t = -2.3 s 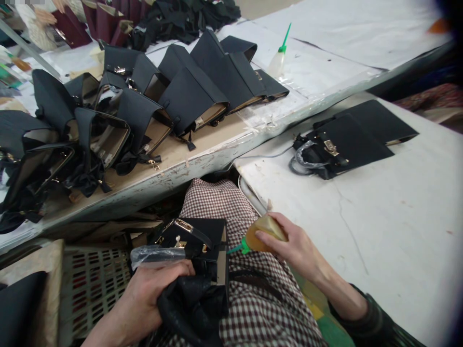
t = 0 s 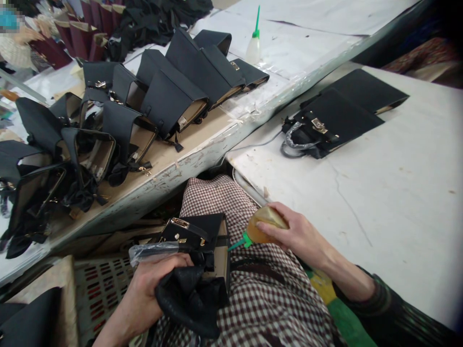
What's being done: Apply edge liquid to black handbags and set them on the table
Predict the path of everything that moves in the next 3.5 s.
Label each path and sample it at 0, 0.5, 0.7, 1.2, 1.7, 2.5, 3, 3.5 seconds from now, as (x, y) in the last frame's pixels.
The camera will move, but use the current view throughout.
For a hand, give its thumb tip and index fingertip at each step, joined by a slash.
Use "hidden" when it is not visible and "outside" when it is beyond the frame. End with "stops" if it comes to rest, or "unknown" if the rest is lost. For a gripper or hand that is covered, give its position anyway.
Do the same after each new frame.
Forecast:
squeeze bottle of amber liquid with green nozzle: (265, 226) (275, 246) (273, 243) (264, 225) (275, 249) (265, 228) (296, 210) (343, 208)
black handbag with wrapped handles: (195, 256) (196, 257) (196, 257) (196, 257) (196, 258) (186, 252) (180, 243) (173, 219)
left hand: (188, 275)/(188, 288) (190, 276)/(191, 287) (190, 275)/(192, 285) (191, 275)/(193, 285) (192, 276)/(192, 287) (175, 264)/(180, 265) (165, 254)/(169, 248) (128, 210)/(138, 207)
right hand: (258, 221)/(262, 215) (265, 239)/(265, 239) (263, 236)/(263, 234) (256, 222)/(260, 216) (265, 241)/(264, 239) (264, 218)/(259, 218) (302, 200)/(292, 198) (354, 207)/(329, 192)

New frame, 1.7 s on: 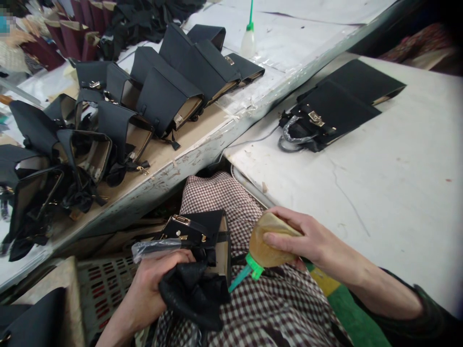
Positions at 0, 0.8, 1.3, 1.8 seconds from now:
squeeze bottle of amber liquid with green nozzle: (273, 242) (263, 222) (293, 203) (340, 199)
black handbag with wrapped handles: (196, 254) (186, 249) (179, 240) (172, 216)
left hand: (192, 271)/(193, 282) (176, 261)/(180, 261) (165, 251)/(169, 245) (126, 209)/(136, 206)
right hand: (262, 235)/(262, 233) (261, 212)/(257, 213) (298, 193)/(289, 192) (351, 198)/(325, 184)

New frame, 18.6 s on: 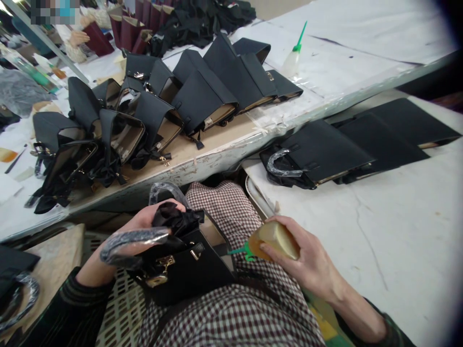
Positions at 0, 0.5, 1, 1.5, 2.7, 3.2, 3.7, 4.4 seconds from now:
squeeze bottle of amber liquid with green nozzle: (273, 242) (267, 222) (257, 224) (258, 227) (266, 236) (267, 244) (277, 264) (270, 249)
black handbag with wrapped handles: (182, 258) (185, 261) (185, 266) (185, 268) (185, 273) stops
left hand: (172, 222)/(184, 216) (186, 260)/(197, 253) (185, 275)/(199, 262) (186, 275)/(199, 267) (179, 307)/(199, 288) (183, 304)/(199, 289) stops
right hand: (263, 241)/(268, 223) (260, 222)/(266, 209) (250, 224)/(253, 211) (250, 228)/(254, 213) (258, 228)/(260, 229) (257, 238)/(258, 240) (269, 255)/(264, 255) (262, 242)/(264, 238)

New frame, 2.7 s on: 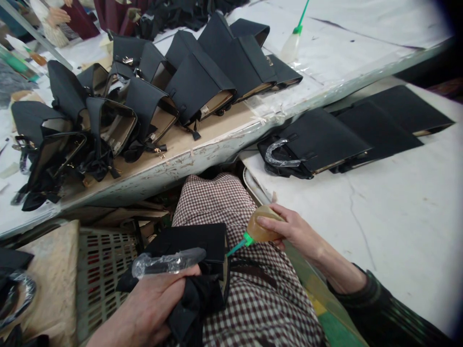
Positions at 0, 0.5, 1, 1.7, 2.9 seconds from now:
squeeze bottle of amber liquid with green nozzle: (265, 226) (266, 233) (277, 252) (269, 238) (270, 234)
left hand: (179, 297)/(199, 279) (183, 295)/(200, 280) (182, 292)/(199, 279) stops
right hand: (257, 218)/(258, 219) (256, 227)/(257, 229) (269, 243)/(264, 244) (261, 231)/(262, 228) (262, 230)/(263, 220)

